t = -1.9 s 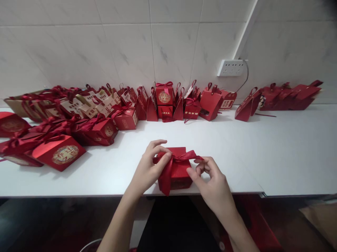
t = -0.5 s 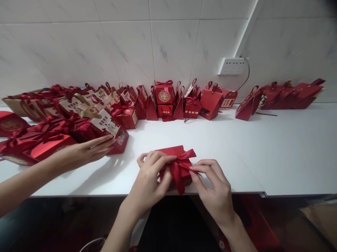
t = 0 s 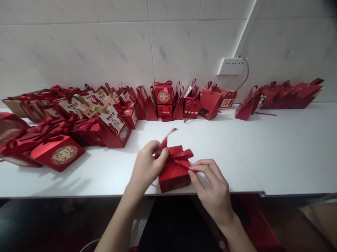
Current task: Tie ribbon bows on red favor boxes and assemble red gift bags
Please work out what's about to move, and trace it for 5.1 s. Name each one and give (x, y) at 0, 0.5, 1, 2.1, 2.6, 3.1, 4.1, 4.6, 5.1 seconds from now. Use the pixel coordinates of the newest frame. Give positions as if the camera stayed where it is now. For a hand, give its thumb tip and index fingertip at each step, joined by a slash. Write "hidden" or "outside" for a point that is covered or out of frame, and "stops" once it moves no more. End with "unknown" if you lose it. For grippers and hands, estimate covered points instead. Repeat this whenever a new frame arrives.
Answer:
red favor box: (174, 170) (175, 170) (175, 169) (174, 169) (173, 180) (174, 189) (176, 174) (175, 175) (174, 176)
red satin ribbon: (172, 157) (172, 157) (175, 155) (175, 157) (175, 152) (176, 135) (175, 163) stops
left hand: (165, 148)/(162, 156) (162, 149)/(160, 145) (166, 158)/(172, 156) (125, 159)/(121, 165) (153, 83)/(157, 100) (167, 89)/(166, 81) (168, 161)/(156, 168) (163, 164)/(150, 167) (161, 165)/(152, 166)
right hand: (193, 170)/(190, 171) (190, 159)/(187, 161) (192, 137)/(191, 141) (256, 136)/(257, 139) (199, 76)/(201, 91) (180, 52)/(181, 73) (184, 162)/(192, 162) (195, 166)/(198, 168) (195, 175)/(202, 175)

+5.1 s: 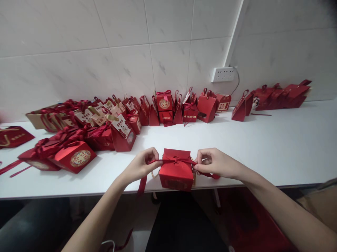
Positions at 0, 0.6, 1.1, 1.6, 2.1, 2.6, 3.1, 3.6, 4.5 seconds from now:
red favor box: (176, 169) (176, 170) (176, 171) (178, 174) (183, 176) stops
red satin ribbon: (176, 160) (175, 161) (176, 162) (178, 166) (179, 164) (176, 160) (179, 154) (178, 157) (179, 158)
left hand: (164, 161)/(157, 163) (164, 158)/(157, 166) (163, 163)/(156, 169) (163, 164)/(155, 170) (167, 160)/(160, 167) (171, 163)/(165, 166) (180, 147)/(182, 147) (176, 160)/(177, 162) (178, 155)/(177, 166)
right hand: (195, 168)/(200, 168) (187, 165)/(195, 175) (192, 169)/(199, 177) (195, 170)/(206, 174) (180, 157)/(179, 162) (180, 157)/(177, 153) (179, 159)/(175, 160) (180, 153)/(178, 155) (183, 159)/(184, 159)

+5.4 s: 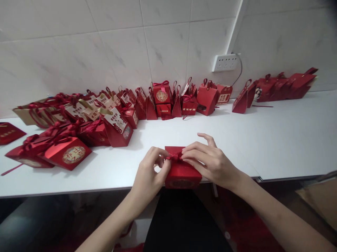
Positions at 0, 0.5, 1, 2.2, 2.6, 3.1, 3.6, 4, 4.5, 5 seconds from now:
red favor box: (182, 169) (183, 167) (182, 167) (184, 173) (185, 173) (187, 174) (190, 176) (192, 177) (194, 174) (194, 172)
red satin ribbon: (176, 157) (180, 159) (182, 159) (183, 163) (183, 163) (187, 166) (190, 168) (189, 165) (190, 164) (191, 158)
left hand: (166, 160)/(169, 161) (168, 162)/(167, 165) (168, 158)/(167, 162) (174, 160)/(173, 165) (174, 161)/(174, 163) (176, 162)/(183, 159) (177, 164)/(189, 163) (176, 165)/(195, 156) (181, 162)/(195, 152) (182, 159)/(181, 154)
right hand: (187, 157)/(183, 160) (199, 161)/(192, 166) (198, 155)/(197, 158) (173, 155)/(170, 158) (181, 146)/(178, 148) (204, 160)/(208, 171) (205, 167)/(210, 176) (192, 145)/(191, 144) (196, 179)/(195, 169) (200, 155)/(202, 166)

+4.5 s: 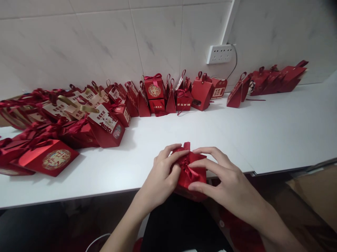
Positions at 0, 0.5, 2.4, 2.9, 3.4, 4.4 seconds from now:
red favor box: (190, 176) (190, 173) (184, 156) (166, 154) (160, 150) (162, 150)
red satin ribbon: (186, 165) (187, 159) (184, 148) (168, 144) (156, 143) (160, 146)
left hand: (176, 163)/(191, 152) (177, 160)/(176, 155) (194, 168)/(174, 155) (150, 158)/(136, 143) (151, 148)/(139, 140) (152, 167)/(153, 167)
right hand: (192, 181)/(191, 170) (196, 154)/(198, 166) unknown

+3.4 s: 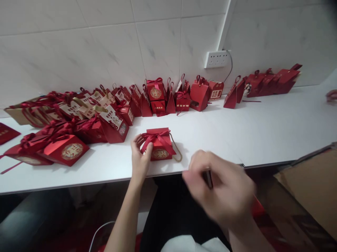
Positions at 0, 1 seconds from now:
left hand: (151, 142)/(142, 135) (152, 158)/(153, 157)
right hand: (187, 165)/(196, 184) (173, 153)/(177, 161)

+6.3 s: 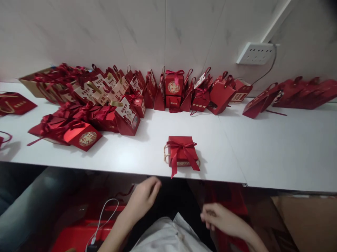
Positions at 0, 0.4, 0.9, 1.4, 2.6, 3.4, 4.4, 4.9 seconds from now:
left hand: (160, 185)/(159, 193) (175, 144)/(176, 135) (181, 148)/(179, 138) (183, 147)/(178, 139) (171, 143)/(167, 153) (165, 140)/(163, 146) (157, 157)/(154, 164) (181, 146)/(179, 138)
right hand: (195, 207)/(198, 213) (170, 167)/(180, 181) (177, 164)/(173, 180) (177, 166)/(171, 185) (192, 141)/(194, 148) (204, 144)/(203, 147) (193, 151)/(197, 159) (197, 157)/(199, 169)

